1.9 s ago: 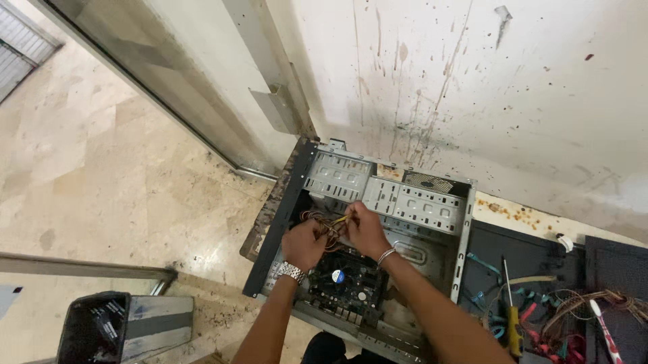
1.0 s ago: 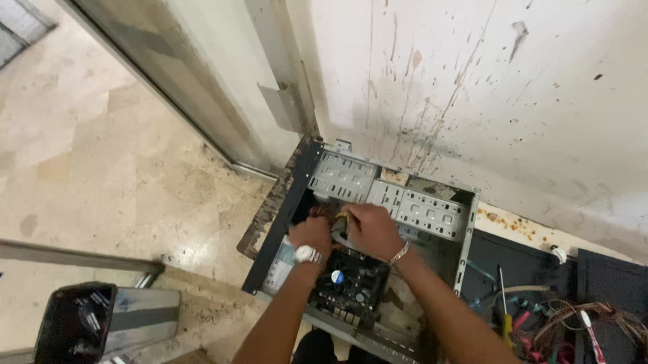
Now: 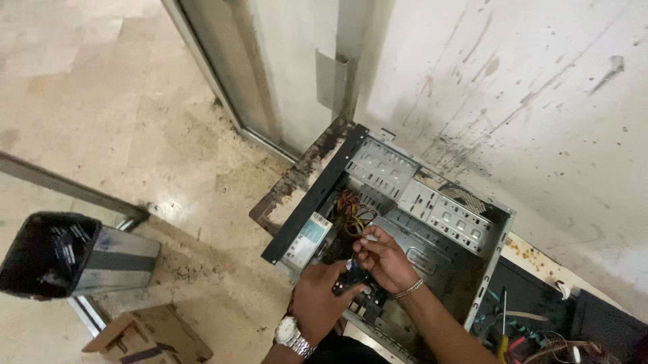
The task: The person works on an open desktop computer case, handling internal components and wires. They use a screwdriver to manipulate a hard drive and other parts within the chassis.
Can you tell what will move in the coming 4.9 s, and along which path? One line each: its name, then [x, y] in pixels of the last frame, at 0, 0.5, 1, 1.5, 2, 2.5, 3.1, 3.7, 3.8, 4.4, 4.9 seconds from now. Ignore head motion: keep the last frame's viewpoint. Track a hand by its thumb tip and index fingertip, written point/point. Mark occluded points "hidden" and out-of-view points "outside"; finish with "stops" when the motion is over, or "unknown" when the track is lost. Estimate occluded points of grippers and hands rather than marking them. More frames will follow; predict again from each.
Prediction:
bundle of multicolored power supply wires: [351, 213] [349, 213] [361, 215] [366, 218] [357, 228] [366, 221] [356, 225] [352, 213] [344, 207] [356, 222] [372, 207]
left hand: [363, 290]/[348, 269] [352, 286]/[355, 283] [341, 214]/[346, 207] [364, 206]/[359, 196] [354, 211]/[342, 220] [350, 209]/[349, 205] [368, 205]/[365, 204] [335, 196]/[328, 196] [335, 198]/[329, 195] [334, 204]/[329, 204] [342, 239]/[333, 243]
right hand: [362, 243]/[365, 242] [358, 261]/[356, 256] [403, 240]/[400, 236] [399, 261]/[393, 258] [392, 272]/[397, 277] [366, 249]/[382, 235] [354, 241]/[353, 238] [370, 225]/[376, 211] [353, 222]/[359, 206] [369, 231]/[359, 227] [360, 230]/[347, 228]

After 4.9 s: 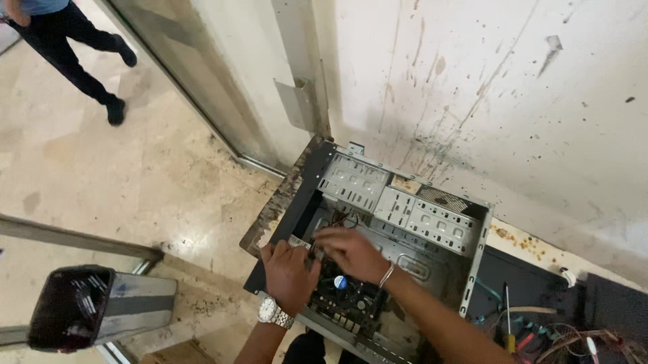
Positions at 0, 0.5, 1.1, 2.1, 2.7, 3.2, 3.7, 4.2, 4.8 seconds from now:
bundle of multicolored power supply wires: [336, 224] [319, 234] [332, 242] stops
left hand: [314, 259]/[305, 265] [304, 271]/[295, 294] [260, 321]/[261, 314] [266, 329]/[268, 315] [269, 314]/[269, 307] [274, 315]/[268, 305] stops
right hand: [327, 249]/[314, 249] [316, 275]/[309, 267] [326, 295]/[323, 292] [328, 287]/[334, 297] [327, 289]/[336, 298] [316, 289]/[331, 294] [316, 288]/[332, 295] [314, 288]/[329, 297] [324, 285]/[321, 291]

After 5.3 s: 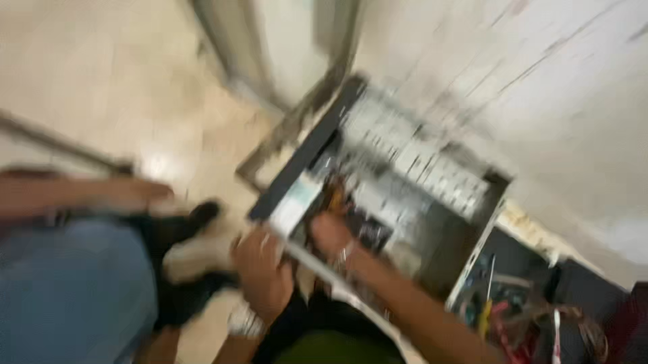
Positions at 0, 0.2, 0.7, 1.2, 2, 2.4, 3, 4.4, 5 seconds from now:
bundle of multicolored power supply wires: [336, 196] [339, 206] [346, 199] [344, 190] [335, 191] [339, 190] [332, 190] [329, 182] [329, 182]
left hand: [282, 274]/[278, 248] [306, 265]/[309, 260] [343, 197]/[340, 192] [333, 182]/[333, 182] [332, 185]/[330, 169] [318, 192]/[308, 175] [333, 224]/[328, 203] outside [504, 361]/[499, 352]
right hand: [318, 244]/[321, 249] [340, 246]/[341, 244] [348, 213]/[349, 207] [352, 200]/[351, 199] [340, 190]/[340, 190] [343, 193]/[348, 199] [385, 246]/[389, 249] outside outside

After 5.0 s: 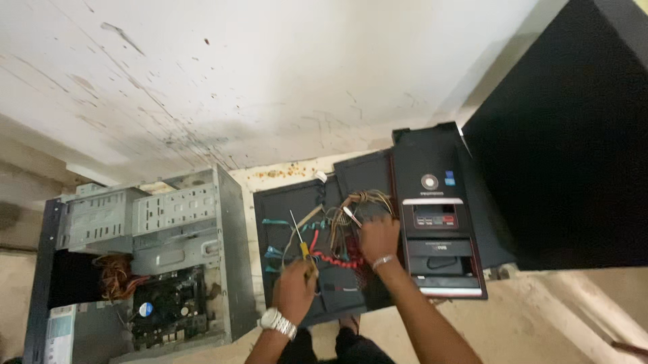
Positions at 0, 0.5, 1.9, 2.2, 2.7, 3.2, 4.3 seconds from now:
red and white toothbrush: [355, 219] [421, 221] [317, 268] [289, 302] [228, 331] [250, 306] [181, 330]
black card reader with green circuit board: [341, 283] [341, 283] [250, 325] [187, 348] [172, 326] [154, 320] [111, 317]
left hand: [316, 274]/[313, 270] [304, 268]/[299, 263] outside/[239, 282] outside/[167, 313] outside/[145, 325] [68, 344]/[128, 304] [30, 339]/[61, 340]
right hand: [362, 232]/[365, 235] [414, 232]/[409, 234] [320, 295]/[308, 277] [285, 316]/[275, 297] [213, 347]/[215, 340] outside/[201, 339] outside/[128, 360]

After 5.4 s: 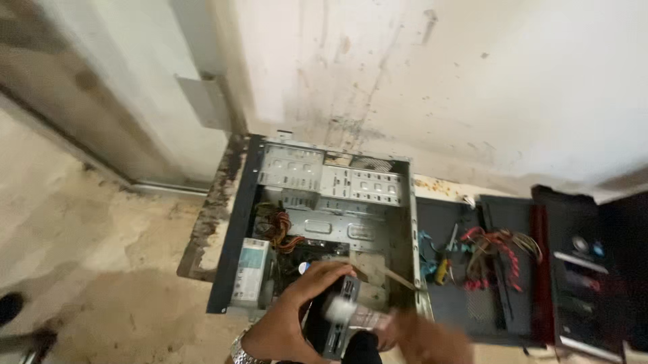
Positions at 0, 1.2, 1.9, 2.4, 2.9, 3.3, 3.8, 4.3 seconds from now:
red and white toothbrush: [370, 318] [375, 300] [388, 275] [406, 275] [405, 316] [391, 319] [427, 329] [404, 285]
black card reader with green circuit board: [332, 313] [349, 283] [340, 274] [374, 292] [373, 317] [373, 333] [401, 327] [378, 300]
black plastic card reader cover: hidden hidden hidden hidden hidden hidden [342, 328] [353, 307]
left hand: [338, 355]/[352, 266] [350, 310]/[346, 295] [329, 290]/[325, 266] [377, 300]/[371, 280] [379, 332]/[377, 283] [364, 351]/[379, 297] [305, 316]/[344, 286] [370, 296]/[359, 267]
right hand: [371, 351]/[383, 358] [384, 334]/[382, 309] [399, 317]/[391, 296] [374, 319]/[393, 261] [382, 345]/[378, 291] [359, 360]/[380, 285] [405, 307]/[374, 284] [369, 324]/[398, 305]

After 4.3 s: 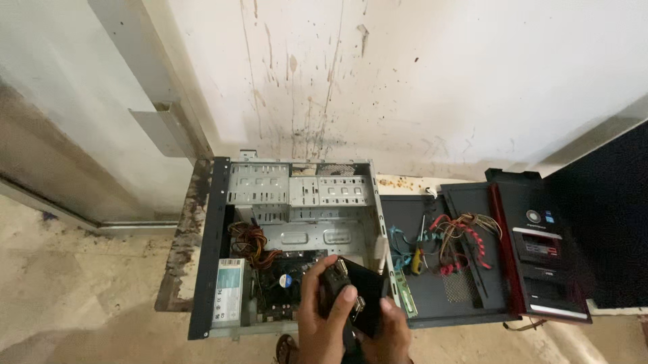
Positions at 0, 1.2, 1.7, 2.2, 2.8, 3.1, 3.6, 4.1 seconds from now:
red and white toothbrush: [385, 278] [442, 277] [462, 263] [451, 265] [447, 273] [426, 273] [414, 294] [433, 316]
black card reader with green circuit board: [359, 295] [385, 302] [390, 295] [382, 298] [382, 308] [366, 312] [363, 313] [371, 335]
black plastic card reader cover: [334, 303] [325, 337] [331, 332] [336, 347] [339, 323] [338, 313] [334, 314] [348, 332]
left hand: [347, 289]/[336, 265] [328, 310]/[342, 310] [339, 311]/[353, 289] [303, 333]/[345, 269] [340, 313]/[357, 269] [373, 335]/[362, 261] [368, 340]/[360, 265] [369, 363]/[376, 277]
right hand: [358, 322]/[381, 298] [413, 304]/[405, 295] [415, 288]/[422, 270] [406, 284]/[413, 269] [402, 290]/[410, 282] [382, 292]/[394, 286] [385, 307]/[387, 291] [392, 323]/[390, 305]

